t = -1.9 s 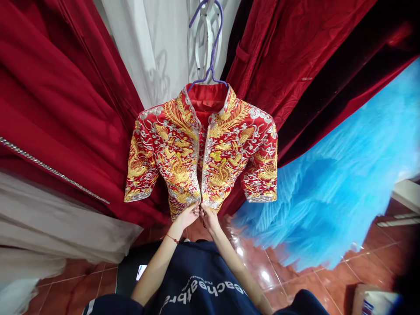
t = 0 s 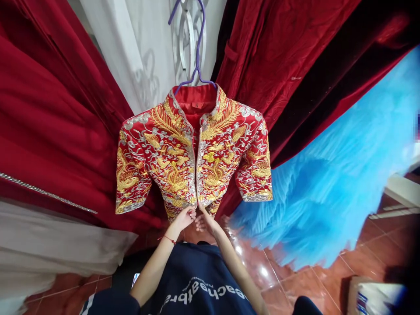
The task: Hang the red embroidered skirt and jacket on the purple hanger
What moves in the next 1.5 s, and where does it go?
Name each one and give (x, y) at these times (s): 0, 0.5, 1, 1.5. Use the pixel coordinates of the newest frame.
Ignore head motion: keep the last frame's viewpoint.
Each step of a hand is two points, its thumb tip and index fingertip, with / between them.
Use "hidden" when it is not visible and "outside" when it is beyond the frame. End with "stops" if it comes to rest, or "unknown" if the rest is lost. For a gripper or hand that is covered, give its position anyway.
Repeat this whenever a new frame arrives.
right hand: (199, 205)/(197, 218) (199, 205)/(200, 210) (194, 208)/(196, 215) (190, 204)/(189, 211)

